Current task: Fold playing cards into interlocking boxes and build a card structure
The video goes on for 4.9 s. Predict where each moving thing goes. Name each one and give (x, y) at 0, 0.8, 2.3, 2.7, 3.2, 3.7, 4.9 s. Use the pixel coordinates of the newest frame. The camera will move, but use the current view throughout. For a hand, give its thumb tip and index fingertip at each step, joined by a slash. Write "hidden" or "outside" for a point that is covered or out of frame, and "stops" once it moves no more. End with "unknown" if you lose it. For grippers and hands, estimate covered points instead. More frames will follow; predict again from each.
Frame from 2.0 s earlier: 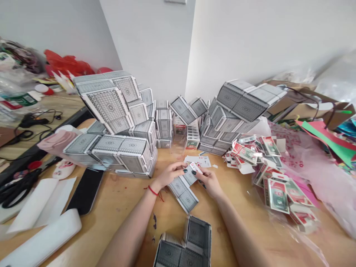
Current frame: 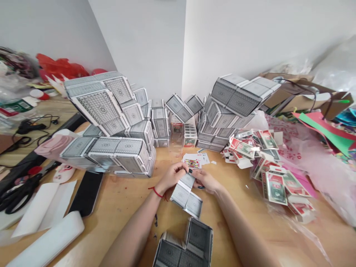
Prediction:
T-shaped piece of interlocked gray cards: (186, 195) (178, 189) (180, 189) (187, 181) (183, 173) stops
left hand: (186, 172)/(187, 173) (186, 169)/(184, 175) (187, 165)/(184, 169) (188, 173)/(188, 174) (182, 166)/(183, 161) (180, 164)/(182, 158) (180, 162)/(182, 156)
right hand: (191, 172)/(192, 178) (187, 172)/(186, 174) (185, 168)/(183, 171) (199, 162)/(195, 165) (197, 169)/(198, 158) (206, 165)/(207, 162) (203, 166)/(201, 167)

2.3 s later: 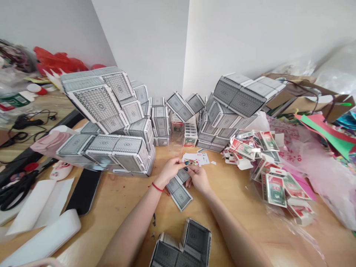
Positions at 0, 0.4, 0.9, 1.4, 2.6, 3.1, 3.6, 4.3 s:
T-shaped piece of interlocked gray cards: (179, 189) (186, 181) (182, 173) (182, 172) (184, 173) (184, 174) (184, 175) (186, 177)
colorful face playing card: (191, 162) (192, 163) (193, 165) (196, 165) (196, 166) (196, 168) stops
red diamonds playing card: hidden hidden hidden (204, 160) (197, 159) stops
left hand: (186, 165)/(183, 168) (188, 173)/(187, 174) (181, 165)/(183, 161) (179, 163)/(181, 157) (179, 162)/(182, 156) (179, 162)/(182, 156) (180, 163)/(182, 156) (183, 165)/(186, 158)
right hand: (185, 168)/(183, 171) (199, 162)/(194, 165) (197, 169)/(198, 158) (206, 165)/(207, 162) (203, 166)/(200, 167) (203, 168)/(200, 170) (203, 168)/(200, 170) (200, 167)/(196, 169)

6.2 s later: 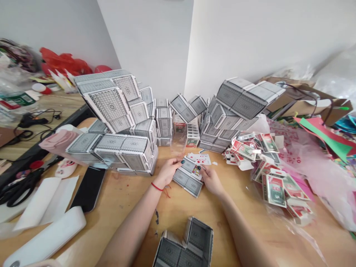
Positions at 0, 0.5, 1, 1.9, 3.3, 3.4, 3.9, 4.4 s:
left hand: (185, 164)/(186, 161) (185, 162)/(184, 164) (185, 162)/(185, 165) (185, 165)/(184, 169) (185, 163)/(186, 161) (185, 163)/(185, 160) (186, 163)/(189, 162) (187, 165)/(188, 158)

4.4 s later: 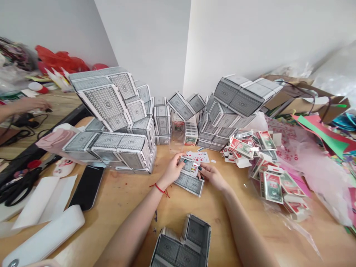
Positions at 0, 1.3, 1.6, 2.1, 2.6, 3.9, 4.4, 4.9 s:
T-shaped piece of interlocked gray cards: (189, 179) (191, 181) (191, 182) (190, 183) (189, 184) (184, 178) (192, 166) (186, 149)
left hand: (185, 163)/(186, 156) (192, 174)/(190, 155) (192, 175)/(190, 156) (190, 176)/(190, 158) (190, 176)/(191, 161) (182, 162)/(182, 155) (180, 158)/(179, 150) (180, 159)/(177, 155)
right hand: (198, 168)/(198, 174) (190, 167)/(191, 171) (190, 167)/(192, 172) (191, 170)/(193, 175) (190, 169)/(196, 176) (193, 168)/(196, 157) (203, 165)/(208, 152) (204, 161)/(205, 162)

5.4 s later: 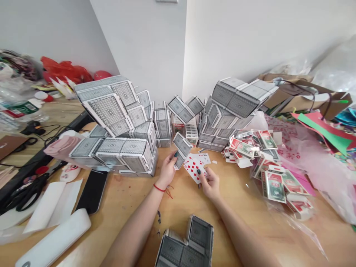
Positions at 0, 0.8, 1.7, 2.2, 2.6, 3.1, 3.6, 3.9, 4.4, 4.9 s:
T-shaped piece of interlocked gray cards: (181, 150) (179, 151) (181, 151) (181, 150) (179, 150) (182, 150) (183, 150) (186, 153) (187, 154) (189, 156)
red diamonds playing card: (194, 169) (191, 169) (190, 174) (189, 175) (190, 172) (190, 174) (192, 174) (193, 175) stops
left hand: (177, 157)/(179, 151) (176, 157)/(178, 156) (177, 156)/(178, 152) (177, 157)/(177, 152) (176, 156)/(178, 152) (177, 156)/(178, 153) (180, 159)/(180, 154) (182, 162)/(183, 154) (183, 163)/(183, 155) (185, 165)/(185, 156)
right hand: (199, 173)/(201, 179) (195, 175)/(194, 172) (194, 179)/(191, 173) (192, 183)/(188, 178) (194, 177)/(191, 176) (192, 175)/(190, 178) (195, 174)/(196, 179) (196, 174)/(196, 180) (196, 173)/(195, 177) (197, 172)/(194, 174)

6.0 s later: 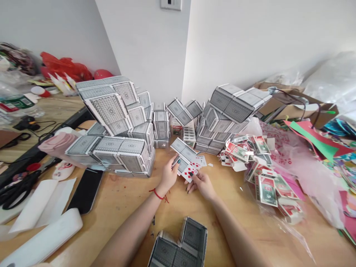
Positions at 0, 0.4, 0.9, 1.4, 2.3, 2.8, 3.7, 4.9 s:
T-shaped piece of interlocked gray cards: (184, 155) (184, 156) (186, 157) (187, 158) (189, 159) (189, 159) (193, 160) (196, 161)
left hand: (178, 163)/(179, 155) (180, 166)/(180, 156) (181, 168)/(182, 158) (183, 170)/(183, 159) (185, 172)/(186, 160) (186, 171)/(186, 161) (187, 173)/(187, 161) (187, 178)/(190, 162)

